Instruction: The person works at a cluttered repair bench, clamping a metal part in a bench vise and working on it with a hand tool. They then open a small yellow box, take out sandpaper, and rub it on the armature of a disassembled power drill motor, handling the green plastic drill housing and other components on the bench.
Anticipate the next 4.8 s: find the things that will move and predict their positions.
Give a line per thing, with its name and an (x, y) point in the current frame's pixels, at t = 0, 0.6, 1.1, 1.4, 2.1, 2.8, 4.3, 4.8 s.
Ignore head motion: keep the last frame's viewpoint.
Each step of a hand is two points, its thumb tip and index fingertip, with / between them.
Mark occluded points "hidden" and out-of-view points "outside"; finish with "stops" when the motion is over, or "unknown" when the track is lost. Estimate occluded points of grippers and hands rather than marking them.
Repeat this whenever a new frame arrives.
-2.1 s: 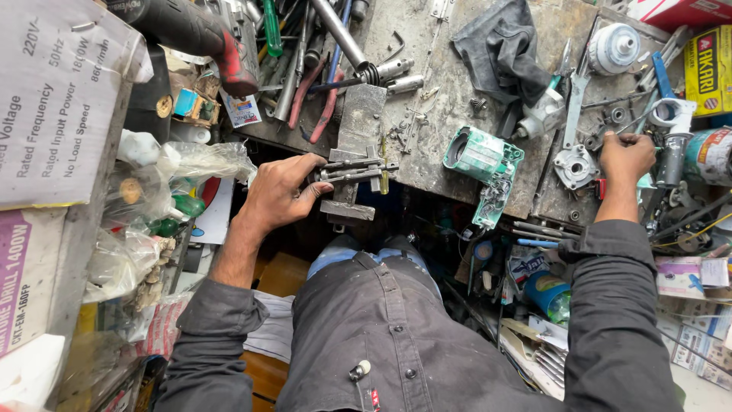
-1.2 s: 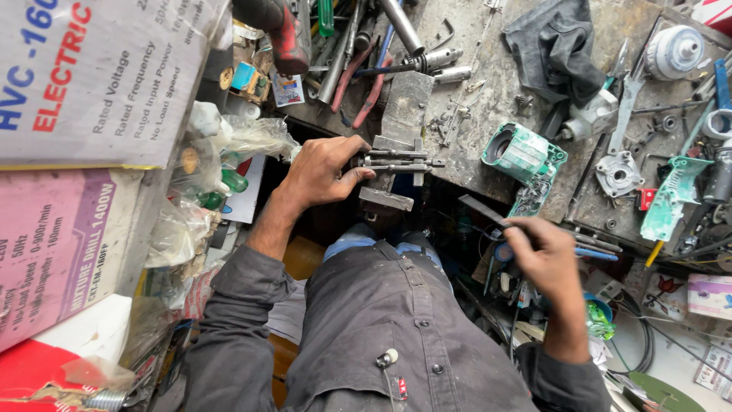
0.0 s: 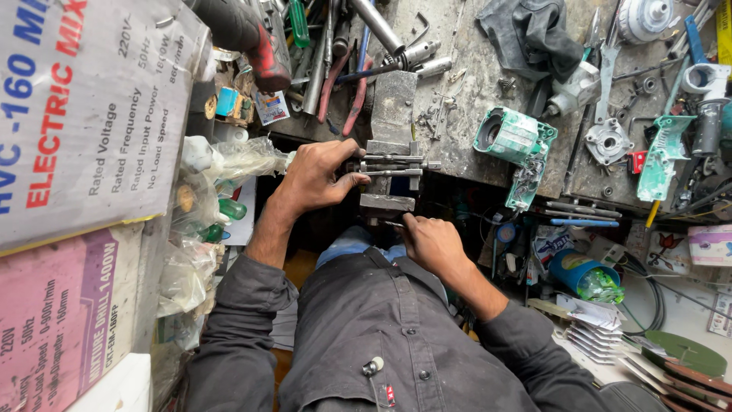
flat metal file: (395, 223) (394, 223) (394, 223) (395, 223) (395, 221) (409, 228) (396, 216) (324, 214)
left hand: (368, 180)/(357, 155) (363, 179)/(355, 151) (365, 181)/(354, 153) (366, 180)/(354, 153) (363, 181)/(352, 154) (360, 179)/(352, 153) (360, 179)/(351, 154) (355, 174)/(355, 151)
right hand: (402, 231)/(413, 228) (329, 205)/(313, 207) (402, 244)/(392, 257) (383, 217)/(375, 208) (408, 236)/(398, 245) (408, 243)/(394, 262) (397, 227)/(387, 227) (323, 205)/(303, 219)

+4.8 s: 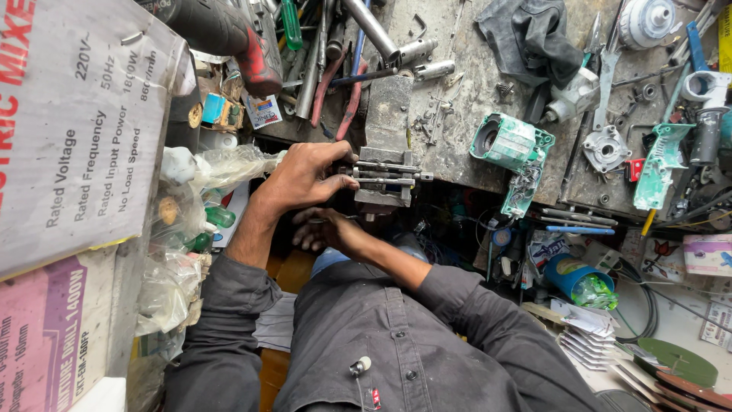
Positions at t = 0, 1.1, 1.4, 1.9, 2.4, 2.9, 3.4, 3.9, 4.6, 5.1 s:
flat metal file: (318, 220) (346, 210) (357, 230) (390, 215) (361, 214) (325, 213) hidden hidden (383, 211) (394, 224)
motor armature with white fan: (341, 171) (343, 169) (345, 169) (342, 167) (342, 169) (343, 167) (342, 167) (287, 157) stops
left hand: (349, 181)/(349, 157) (349, 178)/(351, 158) (352, 177)/(351, 161) (350, 175)/(351, 162) (351, 180)/(352, 160) (349, 175)/(349, 158) (350, 178)/(351, 160) (373, 198)/(339, 164) stops
right hand: (317, 211)/(297, 224) (322, 198)/(310, 201) (349, 219)/(333, 233) (403, 235)/(395, 243) (355, 206)/(351, 199) (319, 205)/(319, 208) (384, 221)/(381, 221) (401, 211)/(387, 206) (389, 209)/(399, 213) (405, 226)/(403, 227)

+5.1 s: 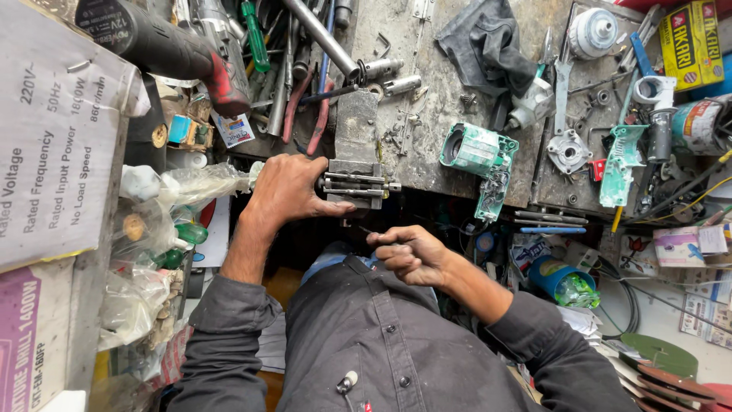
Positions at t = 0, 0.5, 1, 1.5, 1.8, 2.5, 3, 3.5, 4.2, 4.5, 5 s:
flat metal file: (372, 233) (392, 244) (399, 154) (442, 129) (426, 172) (408, 201) (403, 197) (396, 191) (395, 201) (397, 196) (395, 192)
left hand: (351, 211)/(311, 182) (354, 214)/(314, 182) (352, 212)/(314, 181) (352, 210)/(312, 180) (353, 210)/(314, 180) (353, 206)/(311, 179) (352, 206)/(311, 178) (351, 205)/(309, 178) (353, 197)/(311, 180) stops
right hand: (383, 235)/(380, 237) (426, 271)/(426, 268) (383, 192)/(399, 181) (408, 160)/(428, 162) (422, 192)/(414, 206) (408, 211)/(405, 215) (403, 205)/(400, 210) (393, 192)/(392, 186) (389, 214)/(383, 218) (396, 205)/(388, 211) (391, 197)/(382, 205)

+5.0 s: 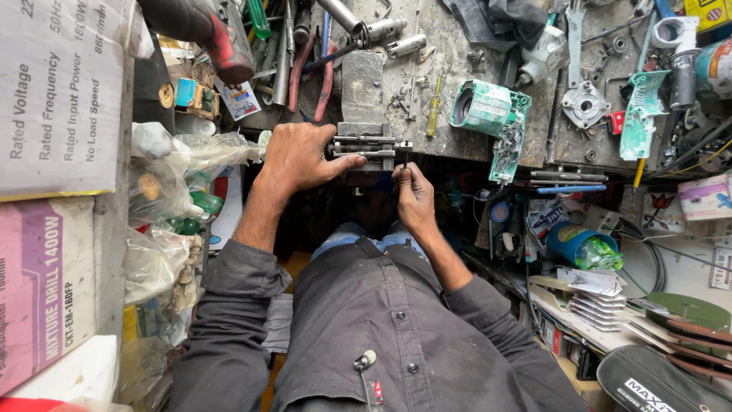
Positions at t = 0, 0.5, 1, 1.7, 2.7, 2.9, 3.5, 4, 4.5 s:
flat metal file: (405, 162) (407, 188) (408, 186) (414, 114) (412, 114) (415, 125) (405, 128) (411, 181) (404, 123)
right hand: (401, 168)/(393, 177) (395, 236)/(393, 209) (391, 229)/(401, 208) (411, 105)/(404, 114) (403, 47)/(387, 36) (421, 129)/(411, 124) (391, 61)/(396, 37) (405, 204)/(415, 175) (378, 117)/(392, 105)

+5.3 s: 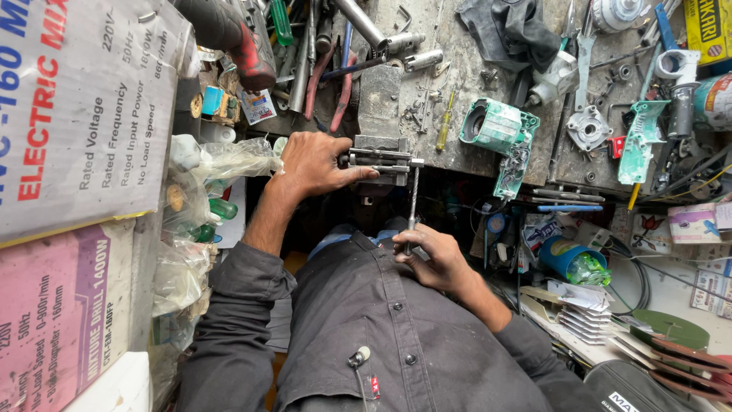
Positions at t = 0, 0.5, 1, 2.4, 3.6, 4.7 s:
metal bearing puller: (381, 160) (379, 160) (377, 159) (496, 185) (565, 146) (538, 133)
flat metal file: (413, 206) (419, 137) (409, 186) hidden hidden hidden
motor armature with white fan: (281, 149) (280, 147) (336, 156) (411, 187) (408, 84) (431, 96)
left hand: (374, 177)/(336, 162) (372, 174)/(332, 160) (364, 171)/(343, 165) (442, 187)/(426, 195) (437, 62)/(410, 86) (450, 78)/(444, 67)
right hand: (395, 255)/(396, 237) (416, 66)/(410, 46) (407, 183)/(400, 181) (493, 185)/(481, 195) (555, 151)/(549, 152) (531, 132)/(529, 141)

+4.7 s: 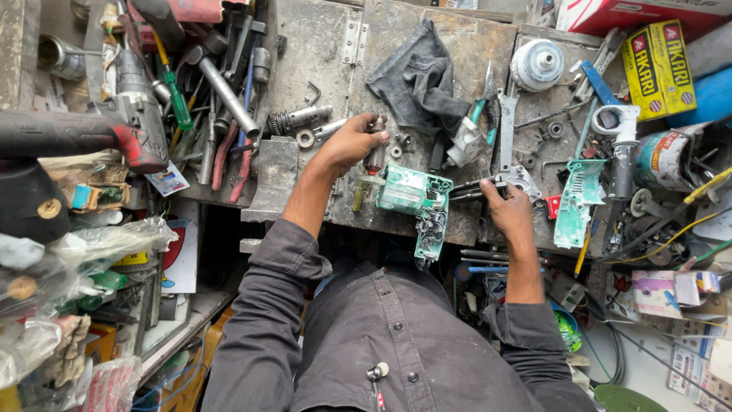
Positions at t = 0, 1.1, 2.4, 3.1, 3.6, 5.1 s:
motor armature with white fan: (375, 151) (303, 154) (209, 104) stops
yellow Akari armature box: (659, 70) (659, 70) (659, 70) (659, 70) (659, 70) (436, 241)
left hand: (389, 134)/(389, 122) (314, 151)/(301, 112) outside (314, 408)/(316, 406) (368, 357)/(373, 314) (419, 227)/(429, 197)
right hand: (484, 183)/(487, 191) (516, 179)/(521, 192) (523, 199)/(533, 193) (556, 215)/(565, 210) (643, 164)/(658, 157) (469, 259)/(469, 217)

